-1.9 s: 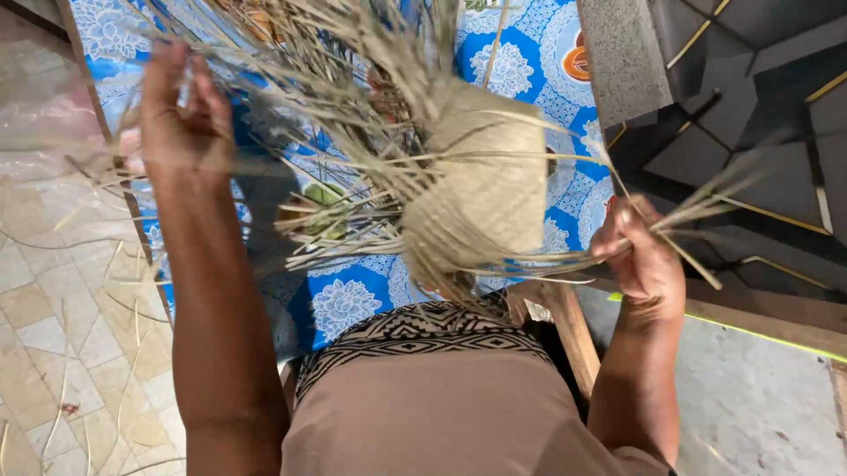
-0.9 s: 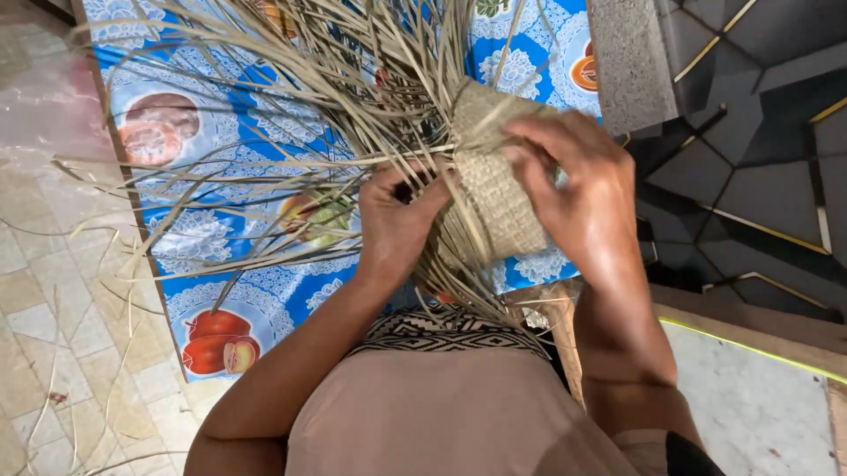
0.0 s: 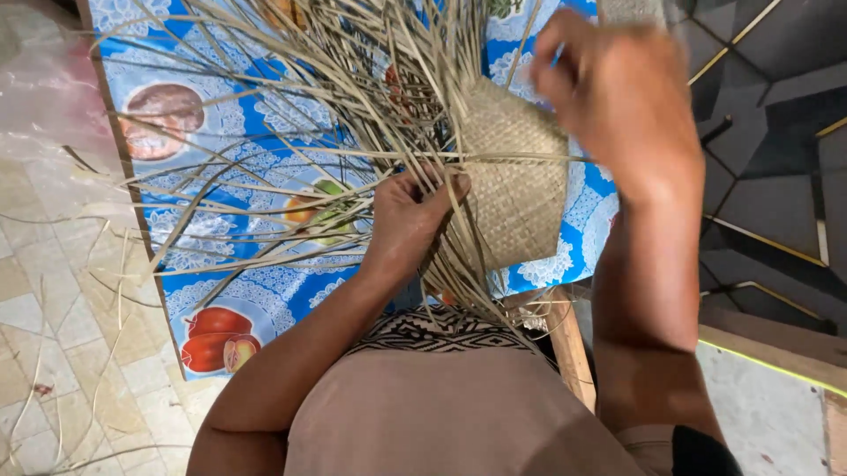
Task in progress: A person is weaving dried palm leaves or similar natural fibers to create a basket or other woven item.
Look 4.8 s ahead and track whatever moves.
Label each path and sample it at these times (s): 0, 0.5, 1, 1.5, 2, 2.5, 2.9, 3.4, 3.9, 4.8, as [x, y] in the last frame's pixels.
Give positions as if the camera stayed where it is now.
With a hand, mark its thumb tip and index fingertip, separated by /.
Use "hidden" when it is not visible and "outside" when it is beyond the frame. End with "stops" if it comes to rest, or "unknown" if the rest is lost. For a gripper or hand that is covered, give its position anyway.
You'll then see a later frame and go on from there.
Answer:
left hand: [464, 182]/[461, 191] [460, 176]/[452, 181] [459, 177]/[445, 153] [469, 173]/[452, 142] [372, 224]/[332, 156] [433, 209]/[413, 208] [414, 209]/[418, 220] [433, 221]/[443, 241] [421, 222]/[446, 214] [447, 212]/[454, 208]
right hand: [540, 78]/[548, 82] [511, 25]/[499, 53] [457, 164]/[455, 156] [299, 283]/[301, 294] [518, 212]/[503, 190] [517, 267]/[503, 216] [491, 271]/[487, 215] [459, 238]/[435, 222] [438, 208]/[437, 199] [456, 205]/[441, 203]

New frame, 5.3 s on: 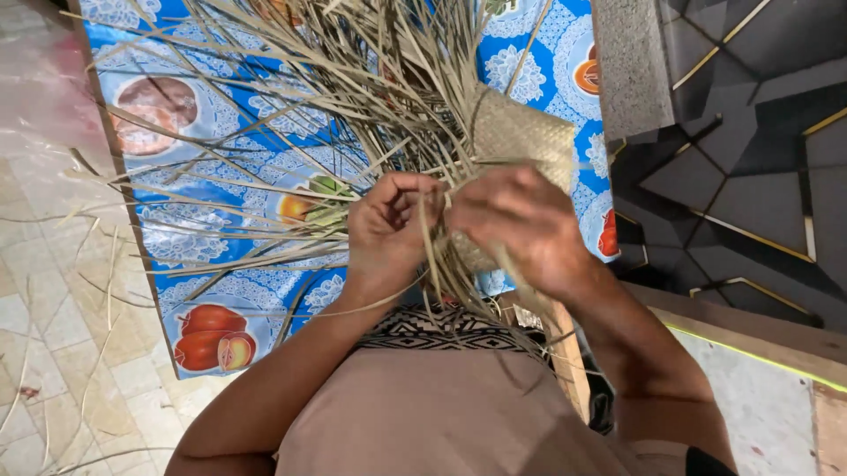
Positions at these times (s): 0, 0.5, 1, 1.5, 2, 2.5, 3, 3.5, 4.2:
partly woven palm-leaf basket: [500, 175] [502, 190] [498, 180] [497, 193] [499, 188] [503, 188] [504, 195] [503, 192] [494, 186]
left hand: [444, 194]/[440, 188] [452, 207]/[456, 209] [445, 200]/[448, 206] [457, 208]/[458, 198] [474, 216]/[470, 215] [468, 215]/[461, 205] [471, 219]/[473, 215] [465, 203]/[461, 195] [466, 197]/[457, 195]
right hand: [459, 219]/[446, 217] [452, 164]/[438, 155] [458, 243]/[448, 240] [471, 190]/[464, 171] [472, 227]/[456, 222] [467, 212]/[467, 206] [464, 210]/[454, 204] [463, 182]/[465, 180] [455, 270]/[445, 216]

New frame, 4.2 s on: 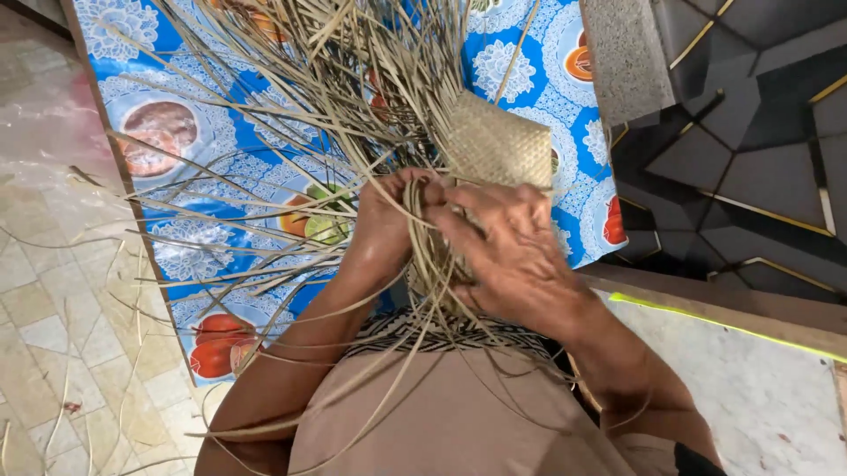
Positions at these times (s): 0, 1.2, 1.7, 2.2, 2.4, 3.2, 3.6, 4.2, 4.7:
partly woven palm-leaf basket: [479, 178] [495, 183] [495, 183] [497, 178] [494, 178] [466, 124] [450, 122] [455, 126] [453, 130]
left hand: [455, 192]/[448, 191] [185, 95]/[132, 81] [406, 196]/[398, 197] [455, 202]/[450, 245] [472, 184]/[468, 197] [424, 168]/[409, 161] [432, 161]/[422, 156] [415, 155]/[394, 113] [356, 189]/[346, 160]
right hand: [450, 265]/[432, 212] [650, 220]/[667, 186] [534, 291]/[554, 280] [597, 211]/[599, 180] [549, 204]/[559, 176] [465, 230]/[459, 218] [429, 162]/[421, 150] [345, 222]/[324, 218] [310, 306]/[285, 303]

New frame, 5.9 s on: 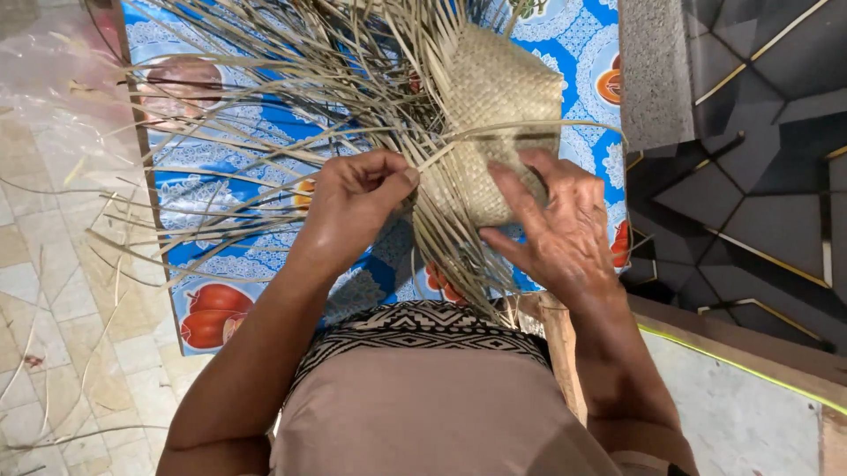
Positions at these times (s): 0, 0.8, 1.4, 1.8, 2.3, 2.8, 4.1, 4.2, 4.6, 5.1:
partly woven palm-leaf basket: [490, 132] [487, 140] [478, 136] [477, 136] [478, 135] [489, 144] [480, 165] [484, 160] [484, 153] [484, 173]
left hand: [418, 172]/[419, 189] [416, 186]/[435, 196] [409, 186]/[418, 185] [402, 181]/[417, 175] [427, 185]/[432, 172] [424, 184]/[432, 183] [434, 179]/[432, 178] [440, 183]/[434, 171] [427, 172]/[430, 187] [441, 190]/[438, 178]
right hand: [484, 226]/[492, 169] [480, 208]/[454, 179] [415, 187]/[411, 180] [412, 167]/[411, 162] [430, 203]/[408, 180] [424, 179]/[404, 177] [441, 174]/[447, 163] [440, 179]/[439, 167] [440, 226]/[431, 215] [451, 164]/[455, 140]

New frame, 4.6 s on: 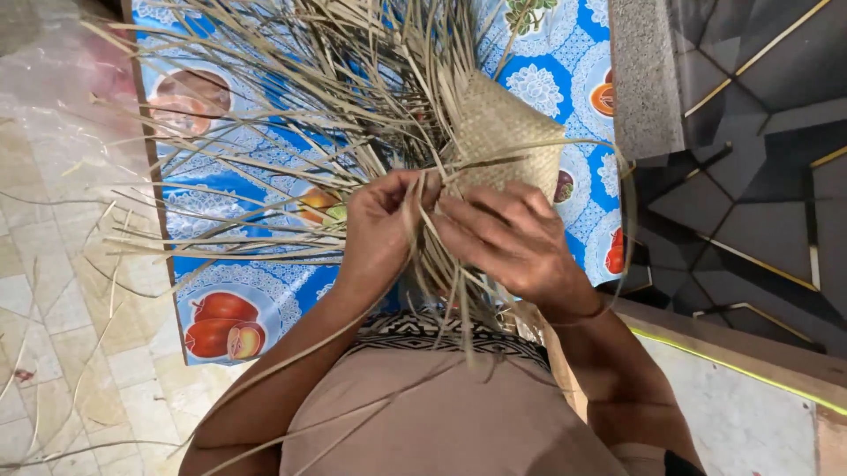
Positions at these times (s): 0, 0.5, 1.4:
partly woven palm-leaf basket: [490, 161] [492, 180] [494, 173]
left hand: [434, 180]/[437, 194] [449, 197]/[445, 186] [444, 192]/[440, 187]
right hand: [449, 231]/[440, 221] [463, 171]/[466, 148] [449, 169]/[430, 155]

